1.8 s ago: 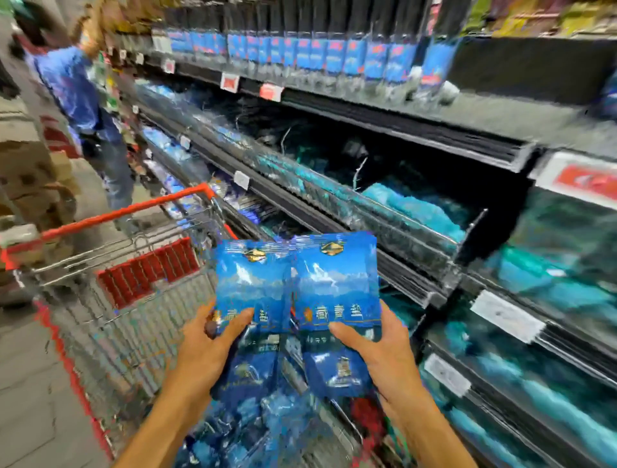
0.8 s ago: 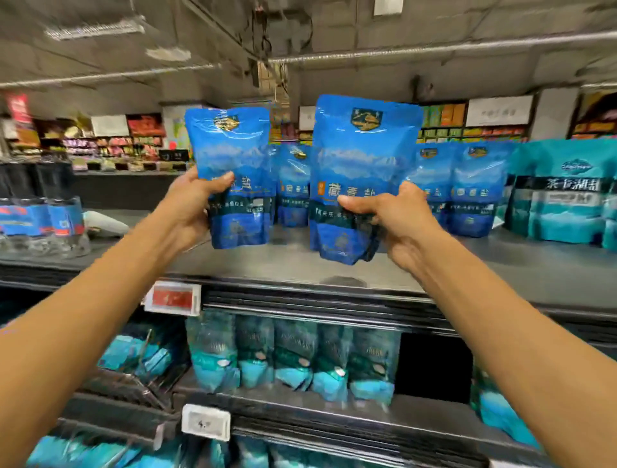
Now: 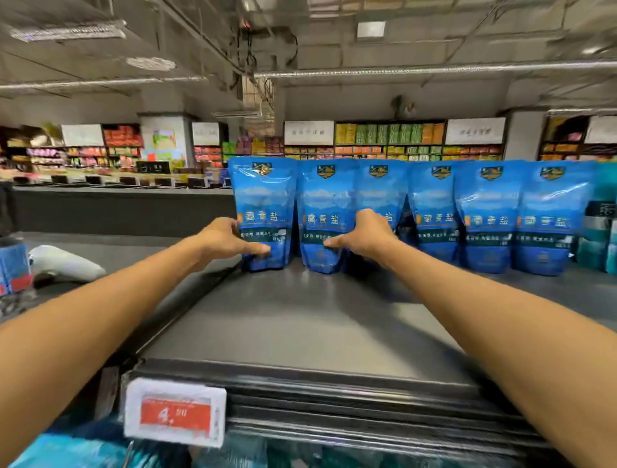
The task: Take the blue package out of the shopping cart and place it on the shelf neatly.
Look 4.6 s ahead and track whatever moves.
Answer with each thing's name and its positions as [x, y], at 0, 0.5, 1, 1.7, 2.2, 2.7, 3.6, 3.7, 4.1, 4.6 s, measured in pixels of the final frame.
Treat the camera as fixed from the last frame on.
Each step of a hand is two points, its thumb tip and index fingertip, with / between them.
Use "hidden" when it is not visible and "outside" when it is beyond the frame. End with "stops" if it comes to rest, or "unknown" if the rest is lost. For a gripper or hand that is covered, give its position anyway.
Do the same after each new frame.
left hand: [270, 248]/[261, 239] [269, 259]/[261, 250] [197, 240]/[196, 246] unknown
right hand: [322, 242]/[354, 235] [323, 243]/[349, 240] [281, 218]/[287, 225] outside unknown

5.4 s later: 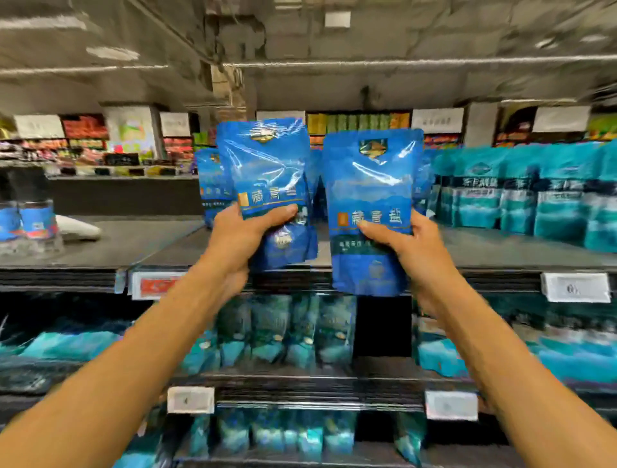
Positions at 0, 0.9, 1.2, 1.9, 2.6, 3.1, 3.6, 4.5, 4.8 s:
blue salt pouch: [270, 193] [298, 191] [301, 190] [303, 189] hidden hidden hidden hidden hidden
blue salt pouch: [371, 212] [347, 191] [343, 190] [344, 188] hidden hidden hidden hidden hidden
left hand: [293, 216]/[289, 202] [308, 218]/[289, 215] [307, 223]/[289, 217] [295, 219]/[273, 221] outside outside outside outside outside
right hand: [360, 231]/[362, 215] [337, 209]/[356, 205] [336, 211]/[357, 208] [334, 219]/[354, 212] [55, 382]/[68, 386] outside outside outside outside

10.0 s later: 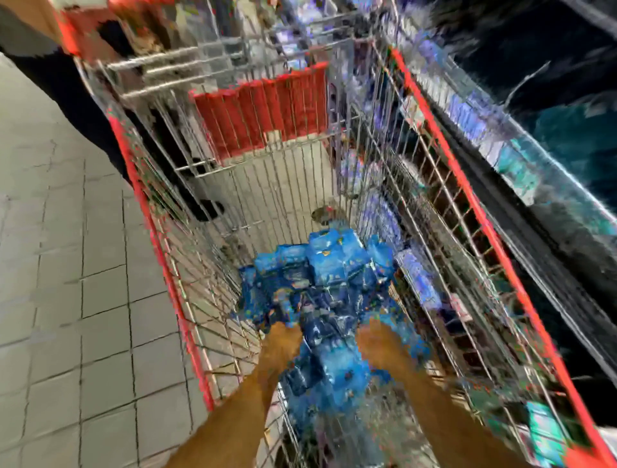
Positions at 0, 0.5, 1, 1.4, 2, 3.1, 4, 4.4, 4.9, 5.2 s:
blue salt pouch: hidden [291, 344] [293, 352] [305, 348] [382, 321] hidden hidden hidden hidden hidden
blue salt pouch: hidden [326, 341] [328, 343] [332, 337] [421, 336] hidden hidden hidden hidden hidden
left hand: [295, 323]/[299, 332] [299, 350]/[289, 361] [310, 355]/[292, 363] [322, 354]/[311, 358] [408, 329]/[400, 315] unknown

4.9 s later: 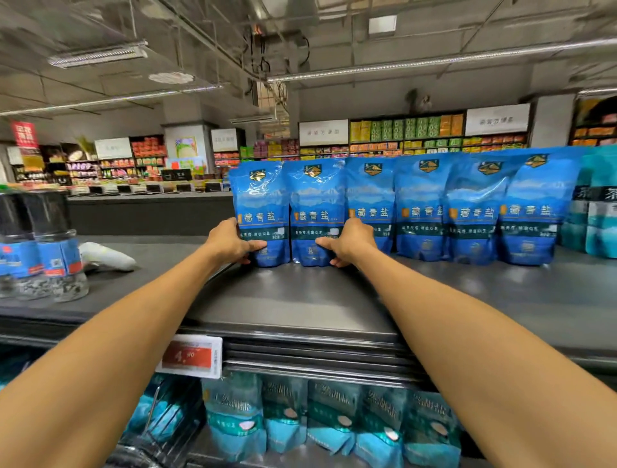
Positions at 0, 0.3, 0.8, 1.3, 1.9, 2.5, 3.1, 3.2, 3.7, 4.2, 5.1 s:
left hand: [267, 245]/[255, 233] [256, 249]/[229, 235] [1, 324]/[4, 318] unknown
right hand: [316, 239]/[338, 240] [314, 235]/[354, 218] [77, 344]/[76, 353] outside outside outside outside outside outside outside outside

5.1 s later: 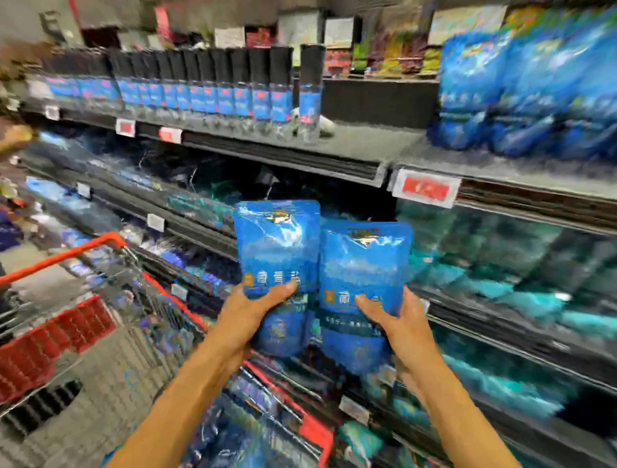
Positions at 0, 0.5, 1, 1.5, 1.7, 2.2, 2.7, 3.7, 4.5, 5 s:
blue salt pouch: [278, 275] [588, 93] [611, 100] outside outside [616, 99] outside hidden hidden hidden
blue salt pouch: [362, 292] outside outside outside outside outside outside hidden hidden hidden
left hand: [294, 288]/[292, 271] [598, 128]/[584, 118] outside/[586, 118] [608, 147]/[565, 144] [602, 144]/[558, 140] [597, 142]/[547, 130] [554, 119]/[528, 142] [155, 371]/[162, 370] outside unknown
right hand: [356, 301]/[362, 284] outside outside outside outside outside outside [231, 325]/[246, 344] outside unknown

